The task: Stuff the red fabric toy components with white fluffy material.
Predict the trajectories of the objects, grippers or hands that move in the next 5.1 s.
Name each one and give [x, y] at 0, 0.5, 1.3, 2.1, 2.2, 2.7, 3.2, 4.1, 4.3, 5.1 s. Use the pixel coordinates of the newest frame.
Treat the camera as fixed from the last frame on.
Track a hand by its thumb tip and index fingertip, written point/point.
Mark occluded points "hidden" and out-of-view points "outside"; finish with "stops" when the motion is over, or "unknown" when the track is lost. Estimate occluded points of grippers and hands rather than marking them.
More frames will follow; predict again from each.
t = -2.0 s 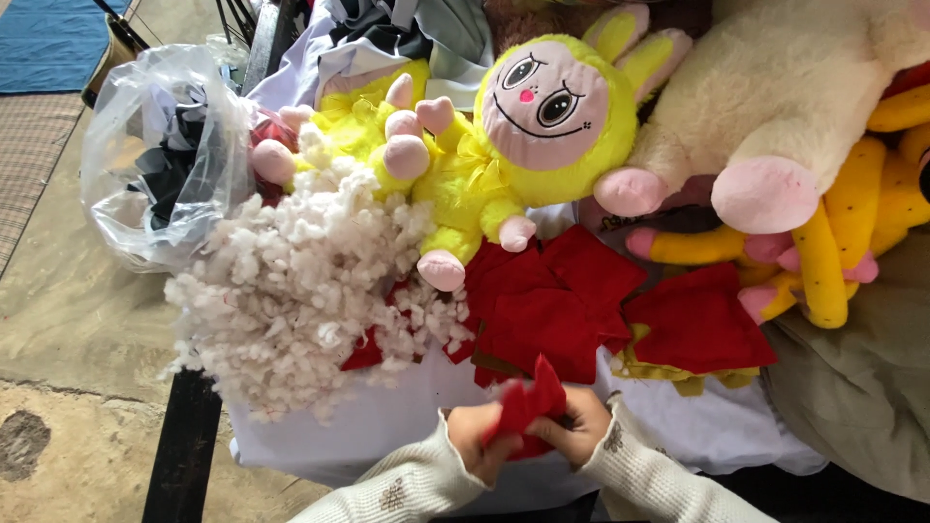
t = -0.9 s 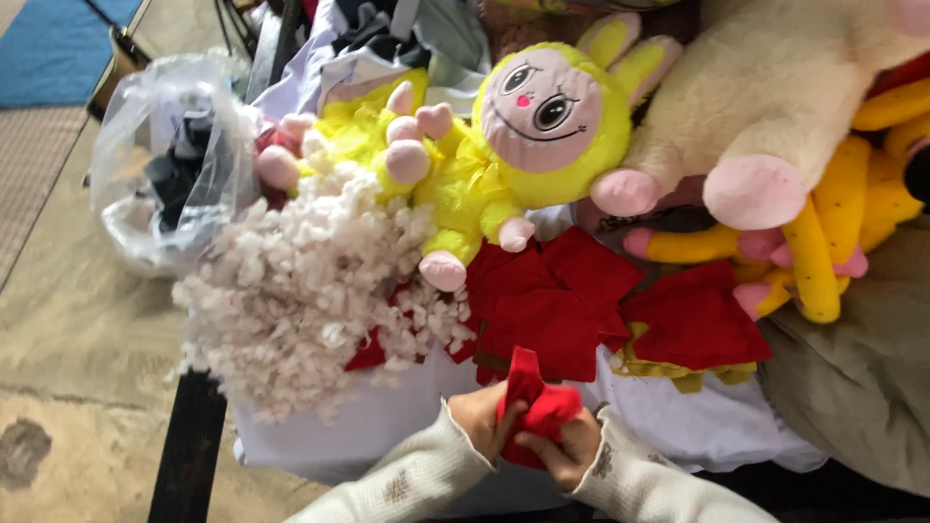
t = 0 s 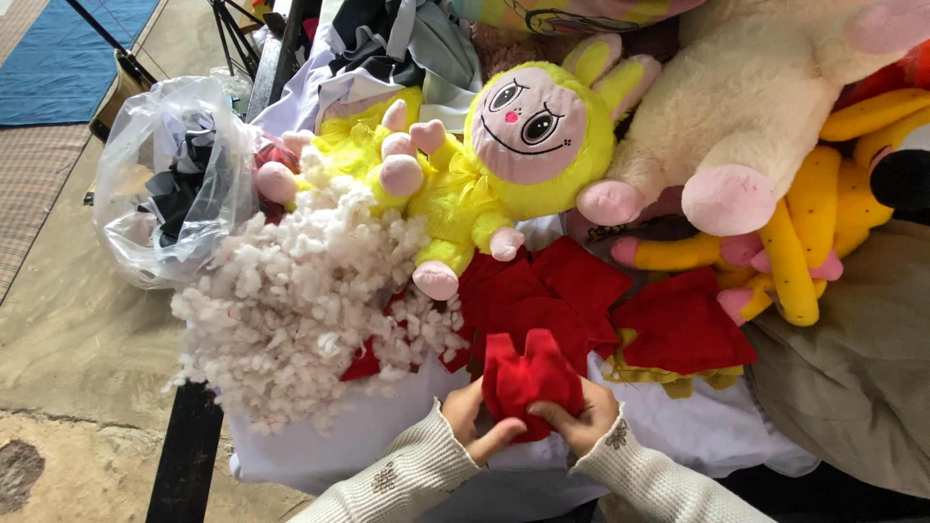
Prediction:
red fabric toy body with two legs: [529, 384] [528, 372] [535, 370] [532, 361] [530, 364] [525, 371] [521, 380] [519, 373] [515, 385] [517, 388]
left hand: [524, 423]/[517, 375] [509, 399]/[508, 372] [514, 403]/[513, 379] [511, 400]/[514, 370] [510, 399]/[513, 373] [516, 408]/[512, 394] [521, 417]/[515, 422] [511, 405]/[519, 392] [517, 414]/[513, 408] [516, 415]/[513, 405]
right hand: [530, 406]/[538, 397] [516, 419]/[522, 400] [531, 400]/[535, 387] [523, 403]/[522, 393] [523, 405]/[520, 394] [529, 405]/[529, 417] [530, 398]/[558, 416] [523, 402]/[522, 396] [521, 411]/[526, 417] [521, 408]/[515, 392]

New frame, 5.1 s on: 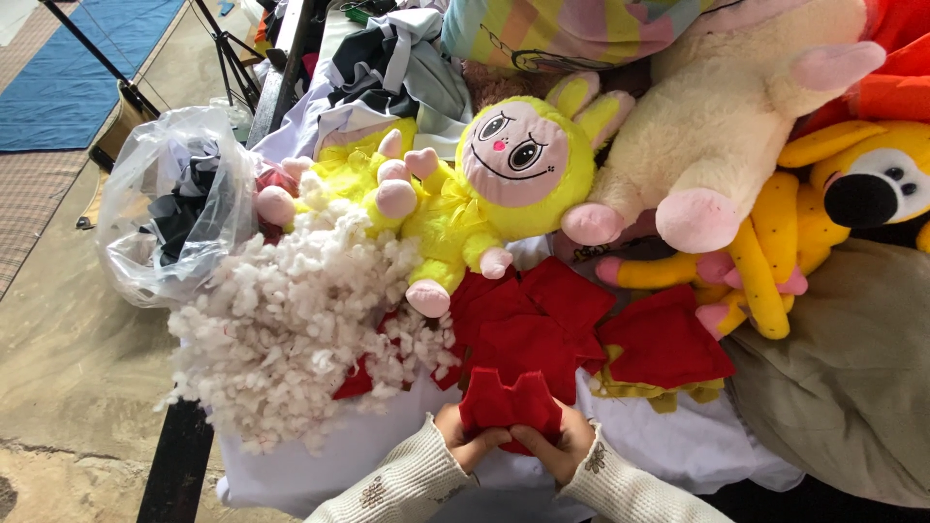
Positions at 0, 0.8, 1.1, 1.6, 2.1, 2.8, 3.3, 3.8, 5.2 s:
red fabric toy body with two legs: [510, 407] [506, 401] [509, 416] [516, 408] [508, 387] [516, 400] [516, 393] stops
left hand: [509, 433]/[506, 424] [503, 415]/[497, 378] [508, 430]/[506, 406] [508, 427]/[507, 399] [496, 406]/[498, 385] [504, 414]/[504, 394] [504, 412]/[502, 382] [500, 405]/[497, 391] [511, 425]/[502, 419]
right hand: [513, 426]/[508, 411] [512, 429]/[503, 399] [515, 431]/[526, 443] [518, 424]/[521, 439] [528, 408]/[517, 408] [533, 402]/[528, 404] [534, 398]/[523, 385] [513, 412]/[518, 399] [520, 413]/[528, 420]

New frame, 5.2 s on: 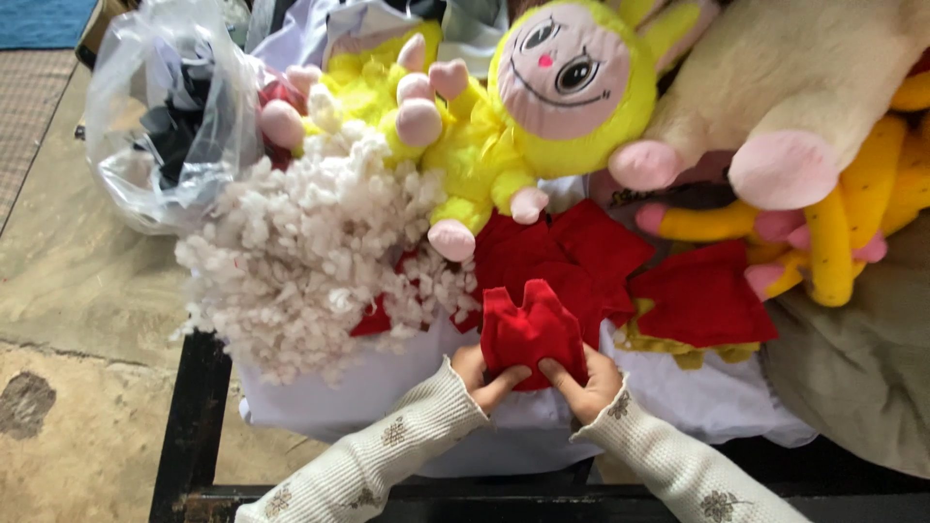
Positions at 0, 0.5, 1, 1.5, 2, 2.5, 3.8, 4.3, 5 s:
red fabric toy body with two legs: [530, 334] [538, 373] [549, 385] [543, 405] [563, 373] [551, 371] [545, 401] [531, 368] [554, 364]
left hand: [528, 369]/[519, 361] [533, 404]/[530, 387] [531, 419]/[524, 400] [525, 430]/[516, 416] [544, 377]/[540, 368] [535, 388]/[528, 375] [539, 409]/[542, 426] [520, 378]/[516, 371] [544, 381]/[530, 359]
right hand: [537, 355]/[545, 362] [550, 402]/[551, 380] [551, 420]/[558, 394] [543, 436]/[543, 420] [533, 394]/[551, 391] [549, 393]/[556, 392] [576, 380]/[559, 416] [562, 387]/[562, 387] [557, 369]/[563, 367]

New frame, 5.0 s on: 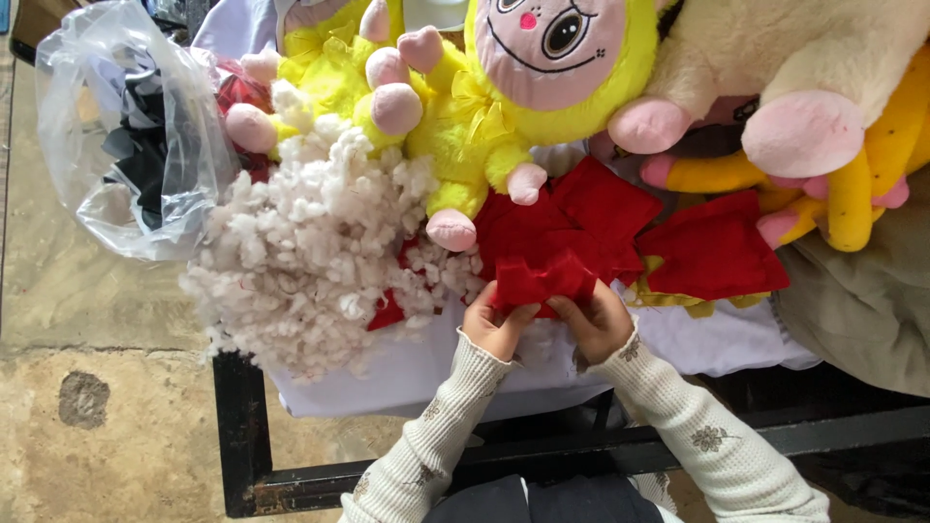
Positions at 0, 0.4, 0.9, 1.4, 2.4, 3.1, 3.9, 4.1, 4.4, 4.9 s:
red fabric toy body with two legs: [542, 283] [523, 255] [505, 275] [459, 277] [501, 295] [453, 287] [541, 272] [543, 272] [551, 282] [538, 302]
left hand: [535, 301]/[519, 282] [520, 292]/[507, 278] [545, 312]/[522, 285] [507, 284]/[508, 294] [540, 310]/[530, 305] [492, 292]/[484, 285] [534, 301]/[520, 278] [541, 309]/[522, 281] [545, 311]/[530, 292] [533, 308]/[523, 324]
right hand: [544, 287]/[550, 285] [559, 306]/[569, 296] [561, 300]/[558, 296] [573, 278]/[563, 280] [541, 300]/[547, 299] [509, 339]/[512, 335] [541, 305]/[552, 280] [545, 306]/[559, 287] [551, 305]/[563, 280] [534, 302]/[545, 309]

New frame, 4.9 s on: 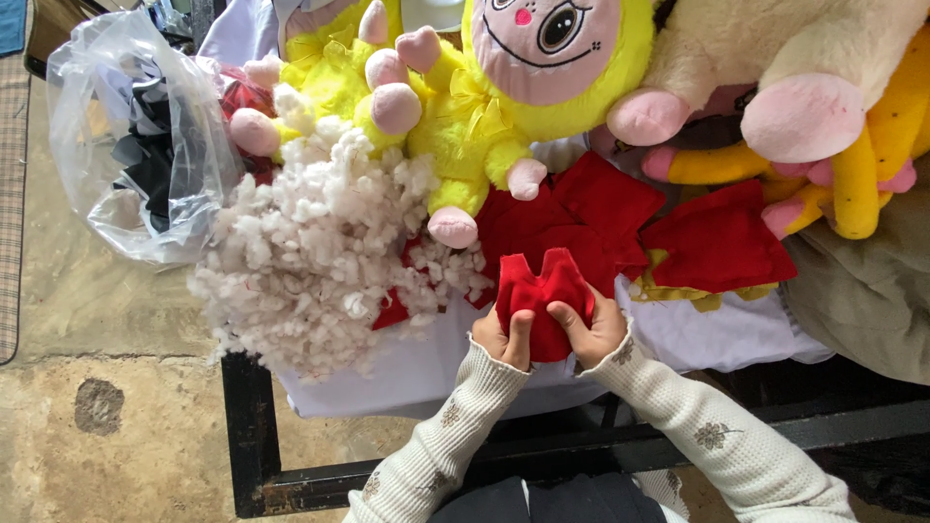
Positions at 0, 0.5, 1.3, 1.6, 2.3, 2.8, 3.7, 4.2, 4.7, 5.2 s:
red fabric toy body with two legs: [541, 302] [533, 318] [539, 311] [542, 324] [537, 331] [547, 337] [535, 313] [573, 262] [563, 274] [627, 220]
left hand: [535, 308]/[526, 325] [535, 318]/[536, 328] [536, 311]/[529, 320] [541, 337]/[530, 334] [530, 302]/[539, 326] [546, 347]/[537, 342] [525, 316]/[521, 319] [557, 240]/[558, 262] [545, 250]/[551, 271] [516, 246]/[524, 236]
right hand: [536, 302]/[548, 310] [547, 327]/[545, 331] [541, 324]/[547, 319] [547, 328]/[554, 346] [552, 330]/[560, 330] [537, 325]/[543, 340] [530, 302]/[535, 309] [580, 254]/[575, 251] [571, 281]/[572, 275] [635, 246]/[677, 232]

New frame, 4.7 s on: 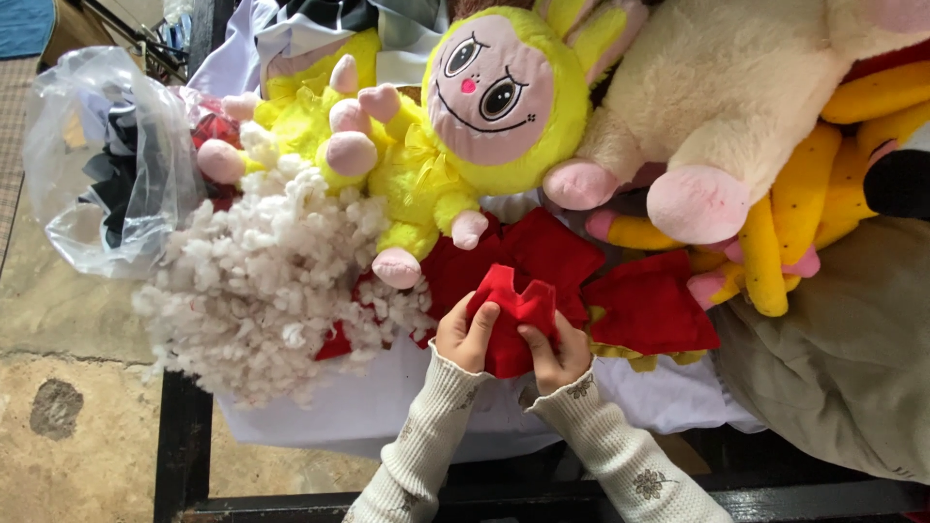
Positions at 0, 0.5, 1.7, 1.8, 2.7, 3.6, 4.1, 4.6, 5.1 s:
red fabric toy body with two legs: [511, 318] [576, 271] [467, 287] [468, 284] [468, 289] [519, 305] [640, 297] [635, 286] [628, 293]
stack of red fabric pieces: [650, 305] [650, 305] [653, 298] [661, 292] [787, 314] [662, 302] [609, 345] stops
stack of mustard yellow fabric pieces: [642, 357] [642, 357] [642, 357] [642, 357] [642, 357] [727, 302] [697, 297] stops
left hand: [495, 293]/[500, 314] [467, 288]/[477, 278] [471, 296]/[455, 284] [469, 295]/[453, 284] [465, 300]/[446, 273] [512, 320]/[501, 297] [494, 312]/[486, 288] [354, 320]/[333, 319] [392, 324]/[409, 313]
right hand: [518, 326]/[521, 320] [583, 298]/[621, 288] [636, 311]/[703, 256] [648, 295]/[718, 258] [783, 327]/[841, 334] [632, 321]/[644, 290] [631, 306]/[692, 284] [606, 306]/[646, 272] [502, 339]/[511, 298]

